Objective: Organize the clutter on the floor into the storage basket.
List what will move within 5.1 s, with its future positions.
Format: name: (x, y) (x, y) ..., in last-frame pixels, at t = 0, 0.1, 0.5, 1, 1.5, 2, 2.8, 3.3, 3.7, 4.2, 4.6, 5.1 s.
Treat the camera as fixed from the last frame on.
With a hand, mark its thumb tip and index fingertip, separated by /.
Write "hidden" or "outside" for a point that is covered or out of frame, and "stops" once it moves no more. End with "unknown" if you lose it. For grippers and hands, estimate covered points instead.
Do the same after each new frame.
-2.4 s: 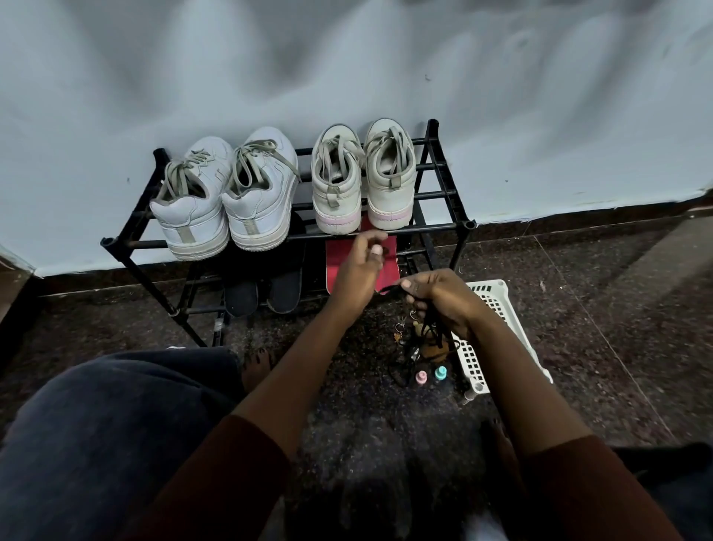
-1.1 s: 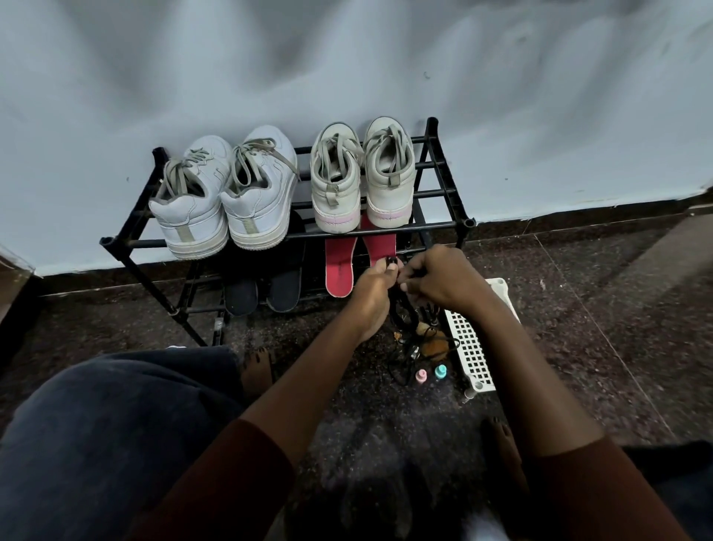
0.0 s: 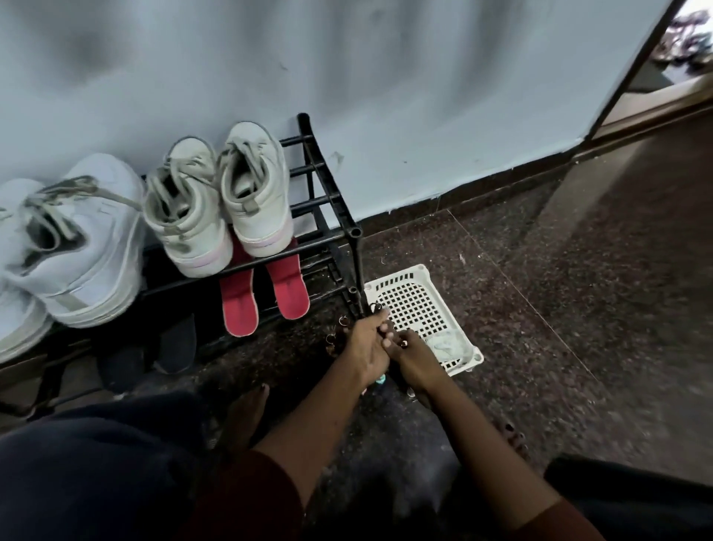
black shoelace: (384, 327) (402, 324) (425, 299) (426, 303) stops
black shoelace: (350, 359) (350, 359) (350, 359) (350, 359) (350, 359) (347, 372) (350, 375) (376, 341) (287, 361) (287, 359) (316, 296) (297, 310)
left hand: (385, 308)/(386, 319) (401, 309)/(405, 314) (420, 279)/(415, 291) (429, 291)/(413, 285) (338, 390)/(339, 388) (333, 380)/(322, 375) (323, 367)/(325, 366) (264, 325)/(266, 324) (254, 328)/(259, 319) (278, 314)/(267, 298) (257, 305)/(261, 307) (271, 289)/(272, 284)
right hand: (378, 340)/(386, 344) (396, 338)/(398, 342) (435, 311)/(433, 307) (437, 309)/(437, 305) (388, 394)/(386, 396) (345, 376)/(354, 383) (345, 371)/(347, 374) (381, 323)/(375, 323) (353, 350)/(344, 335) (283, 325)/(272, 328) (326, 303)/(324, 313) (273, 309)/(264, 295)

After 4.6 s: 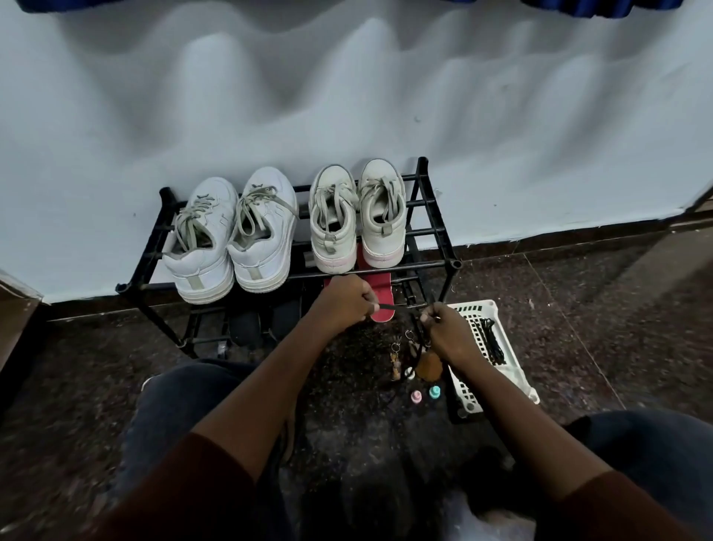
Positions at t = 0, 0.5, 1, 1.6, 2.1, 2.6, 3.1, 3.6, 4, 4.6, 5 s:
black shoelace: (408, 308) (395, 315) (410, 336) (432, 339) (442, 327) (425, 337) (436, 338) (434, 343) (443, 341) (422, 339) (422, 344)
left hand: (374, 305)/(375, 307) (392, 296)/(393, 292) (405, 303)/(409, 299) (394, 279)/(399, 268) (352, 289)/(350, 294) (402, 298)/(403, 305) (365, 282)/(367, 282) (408, 299)/(413, 310) (351, 275)/(359, 288) (397, 289)/(408, 299) (395, 295)/(398, 315)
right hand: (424, 315)/(423, 323) (392, 311)/(387, 299) (400, 312)/(399, 316) (415, 300)/(419, 298) (440, 294)/(434, 293) (416, 301)/(418, 300) (424, 299)/(420, 299) (413, 304)/(417, 304) (441, 311)/(434, 308) (401, 302)/(395, 301) (401, 307)/(398, 308)

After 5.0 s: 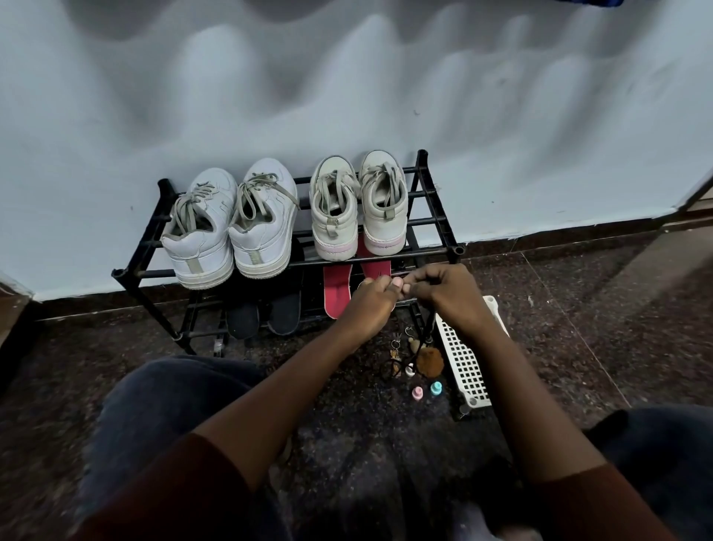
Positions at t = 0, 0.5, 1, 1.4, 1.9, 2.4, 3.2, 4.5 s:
black shoelace: (427, 326) (413, 291) (429, 337) (399, 327) (405, 291) (416, 321) (408, 342) (414, 306)
left hand: (398, 278)/(401, 300) (353, 267)/(356, 286) (385, 277)/(393, 276) (392, 282)/(394, 298) (366, 276)/(375, 274) (385, 275)/(389, 287) (400, 295)/(401, 306) (388, 306)/(393, 314)
right hand: (405, 288)/(402, 289) (429, 296)/(424, 291) (413, 291)/(408, 290) (411, 294)/(409, 290) (427, 287)/(422, 281) (421, 289)/(416, 284) (405, 300)/(402, 296) (441, 306)/(434, 303)

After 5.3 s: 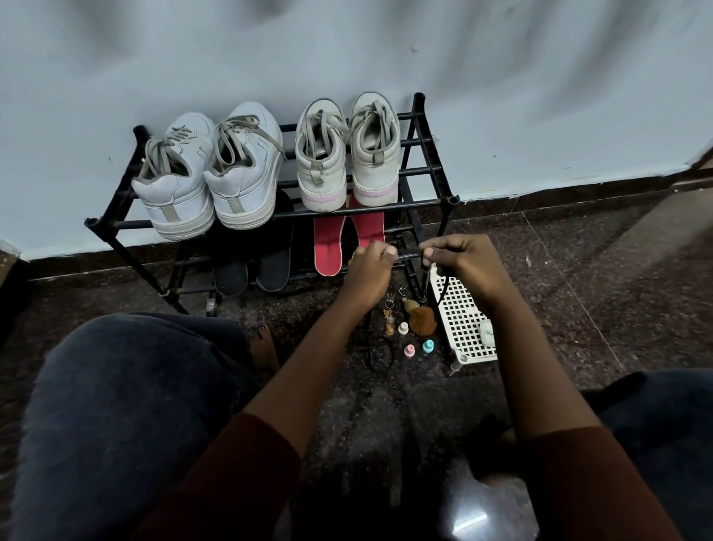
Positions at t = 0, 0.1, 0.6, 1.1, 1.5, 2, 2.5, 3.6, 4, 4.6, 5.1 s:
black shoelace: (405, 255) (400, 257) (396, 304) (398, 251) (382, 287) (388, 285) (390, 287) (394, 262) (420, 292) (408, 255) (423, 294)
left hand: (391, 249)/(394, 256) (376, 245)/(380, 252) (404, 251)/(408, 262) (368, 250)/(376, 258) (371, 244)/(380, 229) (395, 235)/(400, 224) (395, 241)/(396, 235) (326, 213)/(337, 211) (398, 230)/(407, 257) (361, 231)/(356, 247) (393, 237)/(391, 256)
right hand: (427, 253)/(420, 249) (435, 252)/(427, 247) (411, 255)/(407, 248) (439, 261)/(423, 249) (412, 244)/(415, 245) (399, 242)/(393, 245) (397, 247)/(400, 246) (413, 260)/(404, 260) (407, 245)/(404, 243) (418, 257)/(409, 255) (404, 259)/(399, 256)

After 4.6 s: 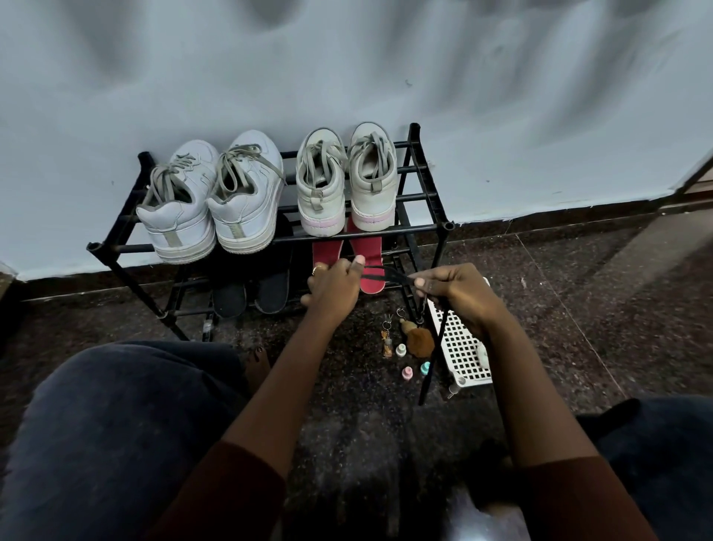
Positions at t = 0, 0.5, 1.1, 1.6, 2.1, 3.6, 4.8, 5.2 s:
black shoelace: (405, 280) (421, 318) (418, 315) (401, 276) (409, 325) (394, 287) (399, 323) (384, 309)
left hand: (359, 256)/(355, 271) (390, 263)/(388, 280) (394, 260)/(398, 267) (356, 252)/(355, 284) (393, 263)/(399, 286) (367, 265)/(372, 269) (371, 262)/(347, 234) (356, 241)/(367, 240)
right hand: (415, 283)/(406, 280) (402, 285)/(397, 281) (403, 281)/(395, 275) (416, 280)/(412, 274) (401, 277)/(396, 284) (408, 283)/(401, 278) (402, 280)/(392, 277) (388, 274)/(388, 260)

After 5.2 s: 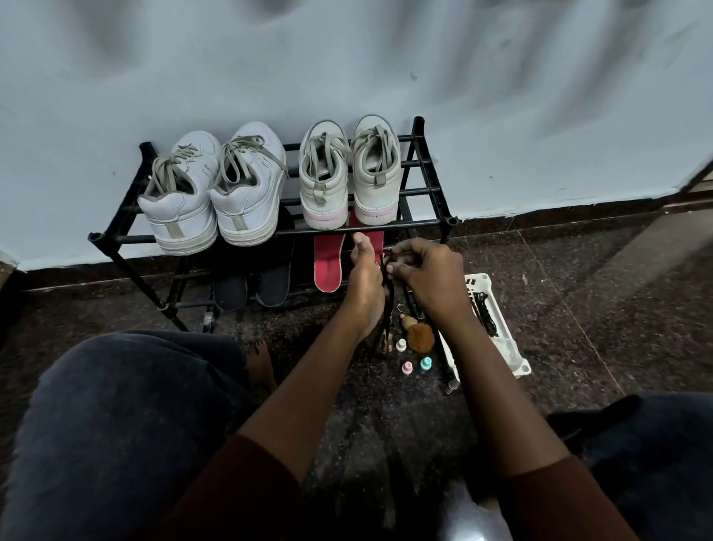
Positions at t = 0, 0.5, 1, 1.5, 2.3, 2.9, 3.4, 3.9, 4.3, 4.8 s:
black shoelace: (387, 303) (390, 301) (402, 306) (385, 307) (382, 279) (420, 297) (414, 291) (394, 294) (402, 281) (390, 334)
left hand: (359, 235)/(370, 234) (365, 230)/(387, 229) (399, 269)/(413, 267) (393, 263)/(397, 249) (336, 237)/(341, 228) (395, 244)/(410, 248) (381, 253)/(380, 293) (383, 254)/(387, 273) (393, 258)/(388, 277) (383, 269)/(391, 259)
right hand: (391, 268)/(391, 254) (386, 267)/(387, 257) (404, 259)/(402, 252) (402, 255)/(403, 234) (398, 293)/(378, 286) (403, 276)/(389, 272) (401, 284)/(392, 281) (412, 288)/(400, 289) (410, 283)/(409, 280) (421, 302)/(410, 303)

